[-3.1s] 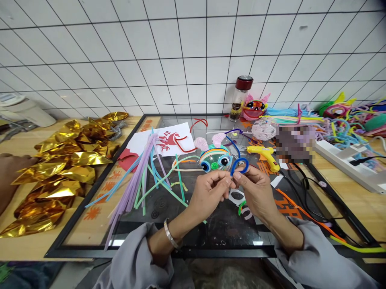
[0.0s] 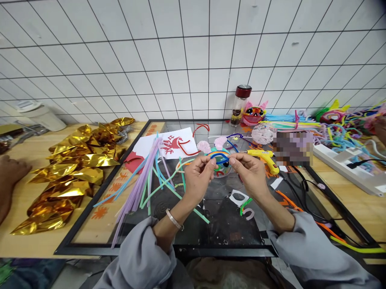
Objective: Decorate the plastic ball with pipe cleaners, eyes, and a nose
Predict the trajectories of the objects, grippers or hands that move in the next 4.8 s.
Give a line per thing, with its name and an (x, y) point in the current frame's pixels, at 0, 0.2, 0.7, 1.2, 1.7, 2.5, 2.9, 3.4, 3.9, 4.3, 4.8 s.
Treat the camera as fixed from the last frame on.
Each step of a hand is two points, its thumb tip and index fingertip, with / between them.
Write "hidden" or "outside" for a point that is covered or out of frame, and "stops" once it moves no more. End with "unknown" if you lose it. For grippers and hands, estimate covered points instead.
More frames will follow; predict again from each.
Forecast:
blue pipe cleaner loop: (220, 159) (220, 159) (221, 161) (221, 161) (223, 164) (224, 164) (237, 157) (238, 154) (235, 155) (234, 154) (231, 158)
left hand: (217, 158)/(214, 164) (216, 159)/(214, 165) (216, 160)/(214, 165) (215, 160)/(214, 166) (218, 162)/(216, 163) (226, 172)/(223, 158) (203, 155)/(199, 151) (200, 157)/(197, 148) (212, 177)/(206, 155) (215, 170)/(206, 150) (213, 171)/(205, 151)
right hand: (228, 159)/(228, 160) (228, 161)/(227, 161) (229, 161)/(228, 166) (230, 162)/(228, 164) (231, 162)/(231, 165) (233, 159)/(234, 164) (245, 153)/(246, 156) (244, 152)/(246, 156) (241, 153)/(242, 157) (241, 154)/(241, 158) (237, 157)/(238, 160)

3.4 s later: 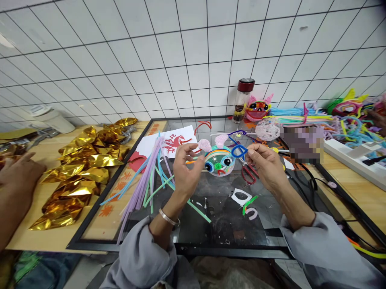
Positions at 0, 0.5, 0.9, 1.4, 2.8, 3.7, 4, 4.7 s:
blue pipe cleaner loop: (239, 152) (236, 153) (236, 153) (233, 156) (228, 160) stops
decorated clear plastic ball with face: (219, 162) (219, 162) (218, 159) (216, 159) (216, 161) (215, 161) (214, 161) (211, 162)
left hand: (200, 156)/(196, 147) (214, 176)/(208, 154) (216, 169)/(207, 149) (214, 170)/(206, 150) (213, 173)/(204, 148) (217, 171)/(203, 147) (219, 172)/(203, 146) (217, 169)/(202, 147)
right hand: (246, 150)/(248, 154) (243, 151)/(244, 155) (242, 152)/(243, 156) (239, 155)/(240, 159) (233, 157)/(235, 161) (234, 158)/(233, 161) (233, 159)/(233, 163) (235, 158)/(236, 161)

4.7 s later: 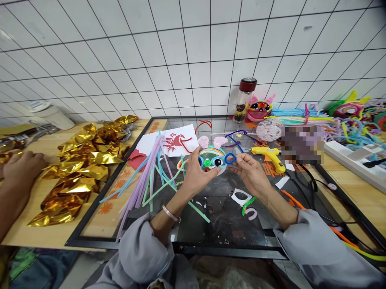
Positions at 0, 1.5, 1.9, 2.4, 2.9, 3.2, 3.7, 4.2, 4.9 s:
blue pipe cleaner loop: (230, 159) (225, 163) (223, 164) stops
left hand: (217, 169)/(202, 147) (217, 168)/(201, 146) (218, 168)/(204, 149) (217, 170)/(206, 150) stops
right hand: (236, 158)/(237, 161) (232, 160)/(232, 164) (230, 161)/(230, 165) (230, 162)/(230, 166) stops

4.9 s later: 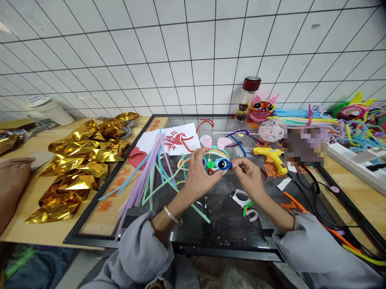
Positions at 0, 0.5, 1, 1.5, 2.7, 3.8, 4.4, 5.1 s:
left hand: (218, 171)/(210, 151) (218, 170)/(210, 151) (219, 170)/(211, 150) (218, 171)/(211, 151) (219, 169)/(221, 162) stops
right hand: (232, 165)/(232, 168) (232, 164)/(233, 168) (232, 165)/(232, 169) (231, 165)/(232, 169) (229, 165)/(230, 169) (229, 165)/(226, 170) (231, 168)/(219, 166) (230, 166)/(220, 165)

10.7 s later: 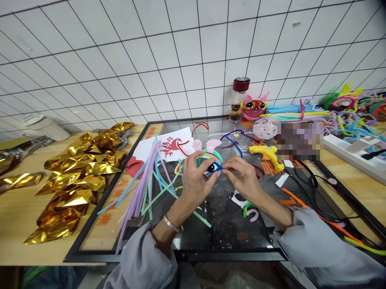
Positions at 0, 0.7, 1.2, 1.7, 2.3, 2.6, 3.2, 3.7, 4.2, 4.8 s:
yellow hot glue gun: (268, 153) (267, 150) (260, 152) (253, 154) (248, 158) stops
right hand: (224, 169)/(222, 171) (263, 154)/(271, 155) unknown

